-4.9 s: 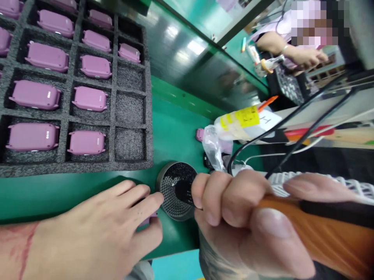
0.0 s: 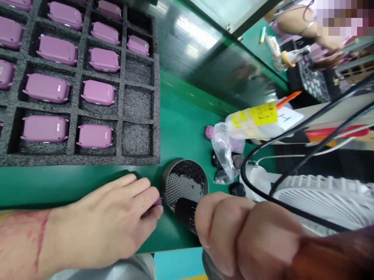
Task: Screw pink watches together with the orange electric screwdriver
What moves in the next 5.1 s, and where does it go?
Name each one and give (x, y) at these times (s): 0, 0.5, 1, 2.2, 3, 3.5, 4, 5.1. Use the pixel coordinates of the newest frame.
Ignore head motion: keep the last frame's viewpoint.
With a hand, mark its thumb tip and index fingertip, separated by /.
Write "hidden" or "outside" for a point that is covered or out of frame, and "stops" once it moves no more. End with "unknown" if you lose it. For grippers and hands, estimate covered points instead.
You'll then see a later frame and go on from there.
pink watch: (154, 205) (155, 204) (151, 202) (135, 139) stops
pink watch: (138, 44) (138, 44) (138, 44) (151, 27) (154, 209) (154, 206) (153, 204) (150, 203)
left hand: (148, 209)/(152, 211) (155, 213)/(150, 212) (152, 207)/(154, 208) (170, 30)/(159, 20) (153, 218)/(156, 209) (156, 216)/(154, 210) (151, 214)/(153, 209) (146, 210)/(157, 204)

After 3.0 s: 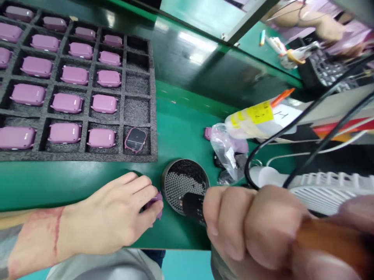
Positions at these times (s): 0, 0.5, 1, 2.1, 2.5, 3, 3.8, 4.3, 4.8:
orange electric screwdriver: (298, 237) hidden hidden (320, 220) (309, 218) (265, 234) (223, 236) (313, 216) hidden
pink watch: (154, 204) (155, 202) (154, 200) (150, 198) (150, 197) (152, 196) (153, 196) (148, 204) (149, 203)
left hand: (154, 213)/(157, 205) (157, 212)/(155, 207) (152, 210)/(155, 206) (147, 204)/(158, 201) (148, 203)/(158, 200) (150, 205)/(152, 204) (151, 205)/(148, 206) (133, 216)/(145, 222) (153, 215)/(154, 209)

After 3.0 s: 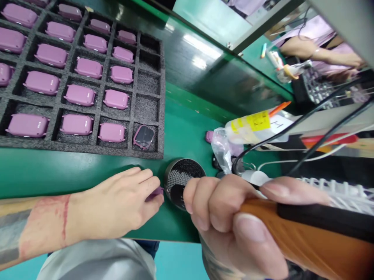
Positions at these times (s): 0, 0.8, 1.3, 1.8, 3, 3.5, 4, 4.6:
orange electric screwdriver: (278, 226) (241, 227) (318, 212) (324, 214) (281, 228) (247, 230) (264, 225) (307, 203)
pink watch: (156, 192) (159, 192) (152, 199) (153, 198) (155, 198) (156, 197) (155, 197) (151, 198)
left hand: (153, 200)/(154, 199) (155, 200)/(151, 201) (138, 210)/(148, 215) (157, 210)/(158, 204) (150, 206)/(156, 204) (153, 205)/(154, 207) (151, 205)/(154, 204) (148, 204)/(156, 202)
right hand: (237, 216)/(264, 201) (198, 214)/(221, 208) (243, 183)/(283, 178) (233, 181)/(263, 178) (255, 237)/(298, 210) (178, 248)/(234, 222) (249, 216)/(280, 200) (232, 175)/(269, 169)

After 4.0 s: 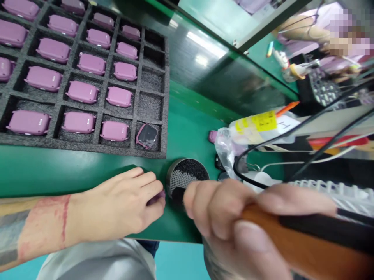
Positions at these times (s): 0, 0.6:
orange electric screwdriver: (278, 232) (326, 209)
right hand: (261, 221)/(297, 206) (241, 177)/(282, 171)

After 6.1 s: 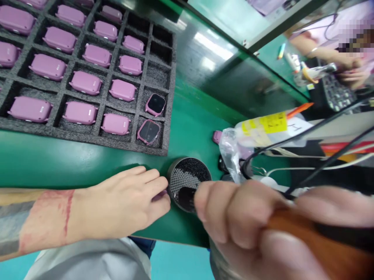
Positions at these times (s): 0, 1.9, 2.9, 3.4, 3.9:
orange electric screwdriver: (286, 229) (268, 228) (314, 225) (278, 237) (252, 246)
left hand: (153, 203)/(155, 207) (154, 204)/(151, 209) (151, 206)/(154, 205) (157, 208)/(160, 205) (158, 204)/(143, 214)

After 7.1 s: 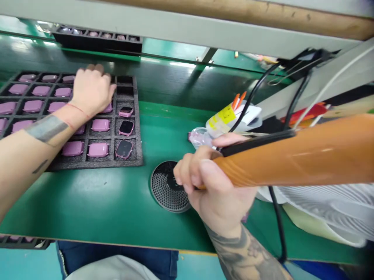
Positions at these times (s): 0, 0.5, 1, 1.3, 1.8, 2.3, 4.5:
orange electric screwdriver: (272, 159) (256, 163) (236, 173) (195, 189) (172, 197) (158, 190) (174, 194)
pink watch: (114, 103) (122, 112) (140, 210) (148, 209) (148, 206) (149, 210) (149, 212)
left hand: (109, 86)/(111, 95) (128, 109)/(129, 109) (142, 211)/(144, 206) (146, 221)/(150, 209) (147, 211)/(142, 215) (148, 213)/(139, 219) (145, 216)/(142, 219)
right hand: (197, 153)/(216, 145) (173, 163)/(189, 151) (170, 166)/(184, 154) (196, 193)/(198, 170) (166, 204)/(171, 187) (160, 194)/(156, 178) (169, 205)/(178, 181)

